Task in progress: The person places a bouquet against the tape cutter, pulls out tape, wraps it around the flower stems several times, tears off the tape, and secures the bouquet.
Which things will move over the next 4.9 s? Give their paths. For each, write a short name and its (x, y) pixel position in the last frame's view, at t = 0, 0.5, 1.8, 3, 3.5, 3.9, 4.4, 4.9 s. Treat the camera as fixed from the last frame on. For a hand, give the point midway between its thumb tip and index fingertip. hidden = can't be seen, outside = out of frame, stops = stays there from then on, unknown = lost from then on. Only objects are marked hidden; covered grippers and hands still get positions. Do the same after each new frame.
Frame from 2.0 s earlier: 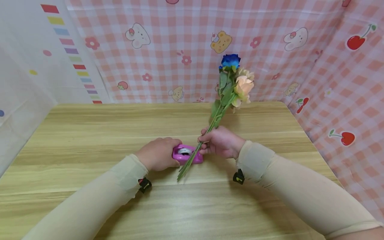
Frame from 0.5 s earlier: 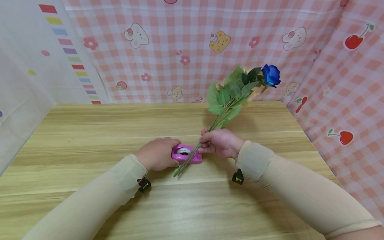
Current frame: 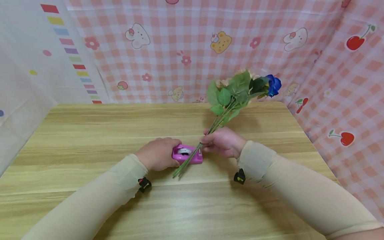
bouquet of blue and peach flowers: (229, 109) (229, 110) (230, 115) (225, 114) stops

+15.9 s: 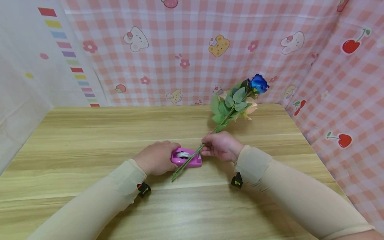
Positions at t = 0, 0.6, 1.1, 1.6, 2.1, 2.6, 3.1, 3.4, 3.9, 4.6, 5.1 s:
bouquet of blue and peach flowers: (230, 115) (230, 120) (231, 120) (229, 124) (231, 119) (230, 122) (231, 123) (230, 122) (228, 124) (225, 121) (227, 118)

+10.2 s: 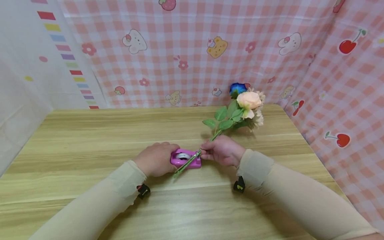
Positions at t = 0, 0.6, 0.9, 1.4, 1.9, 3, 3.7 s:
bouquet of blue and peach flowers: (229, 123) (231, 125) (231, 125) (228, 123) (230, 121) (233, 118) (234, 118)

